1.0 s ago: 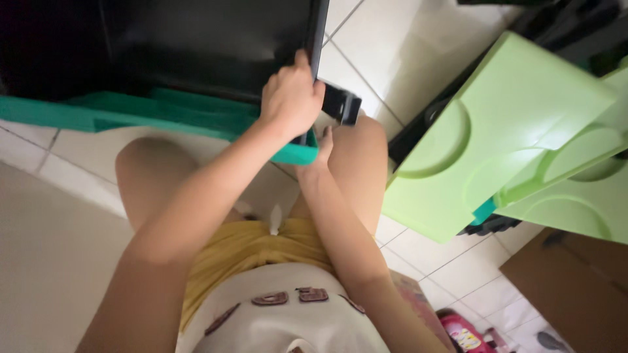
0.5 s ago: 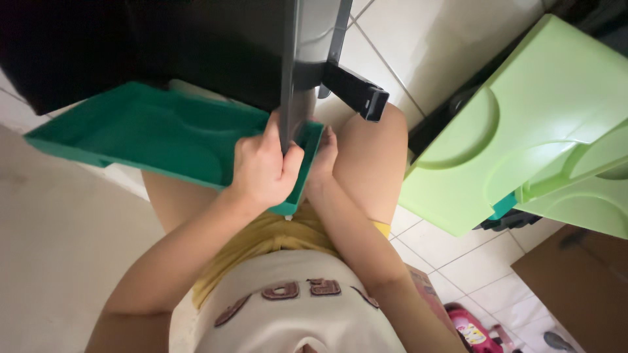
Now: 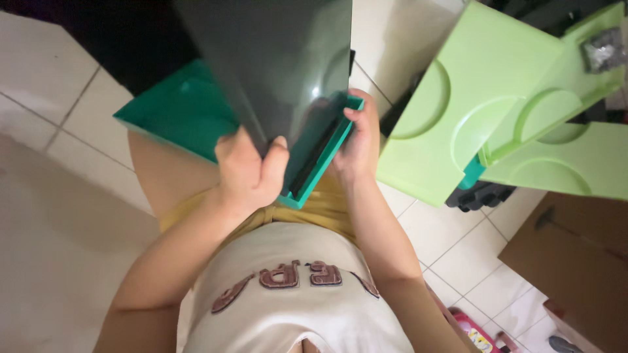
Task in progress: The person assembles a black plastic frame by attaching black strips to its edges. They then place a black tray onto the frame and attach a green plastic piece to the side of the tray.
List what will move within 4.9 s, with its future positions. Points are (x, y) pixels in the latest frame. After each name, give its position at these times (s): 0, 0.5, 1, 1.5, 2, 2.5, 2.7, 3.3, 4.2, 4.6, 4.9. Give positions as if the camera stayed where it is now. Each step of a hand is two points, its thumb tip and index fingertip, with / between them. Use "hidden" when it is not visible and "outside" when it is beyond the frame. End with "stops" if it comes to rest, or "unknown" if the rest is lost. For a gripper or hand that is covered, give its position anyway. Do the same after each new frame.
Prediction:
black plastic tray with legs: (226, 44) (215, 75) (215, 87) (234, 86) (243, 88) (231, 95) (251, 90) (275, 85) (242, 96) (260, 94) (277, 90)
dark green plastic drawer front: (211, 126) hidden hidden hidden hidden outside (63, 176) (214, 118) (304, 140) (301, 156) (234, 135)
left hand: (279, 142)/(278, 124) (273, 161)/(272, 150) (250, 135)/(239, 128) (262, 134)/(254, 129) (265, 128)/(257, 123) (263, 136)/(253, 126) (278, 141)/(276, 131) (285, 146)/(278, 154) (282, 151)/(279, 143) (270, 145)/(267, 143) (273, 143)/(268, 148)
right hand: (348, 116)/(350, 97) (349, 126)/(357, 99) (341, 129)/(351, 94) (342, 119)/(355, 87) (340, 110)/(355, 77) (345, 95)/(355, 74) (353, 81)/(359, 74) (354, 86)/(352, 73) (339, 83)/(335, 74) (339, 102)/(337, 93) (335, 109)/(335, 99)

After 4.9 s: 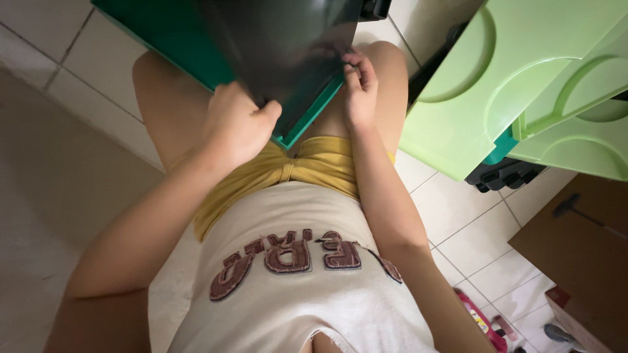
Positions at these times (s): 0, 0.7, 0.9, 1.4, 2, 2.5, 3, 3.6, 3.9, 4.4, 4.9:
black plastic tray with legs: (280, 37) (219, 49) (240, 54) (214, 61) (247, 46) (306, 2) hidden hidden outside outside outside
dark green plastic drawer front: (211, 64) (172, 84) (171, 79) (266, 115) (165, 46) (147, 25) outside outside outside (68, 72) hidden
left hand: (275, 104)/(269, 109) (286, 118)/(278, 127) (284, 118)/(274, 129) (278, 128)/(269, 135) (267, 77)/(246, 90) outside (298, 25)/(277, 47) (336, 10)/(326, 18) (345, 10)/(329, 12) (227, 133)/(234, 124) (128, 93)/(126, 63)
right hand: (346, 71)/(347, 59) (348, 69)/(355, 30) (345, 68)/(350, 30) (349, 65)/(343, 40) (349, 60)/(340, 45) (345, 65)/(343, 34) (334, 39)/(339, 27) (320, 40)/(305, 35) (308, 85)/(305, 70) (268, 167)/(265, 143) (361, 169)/(365, 145)

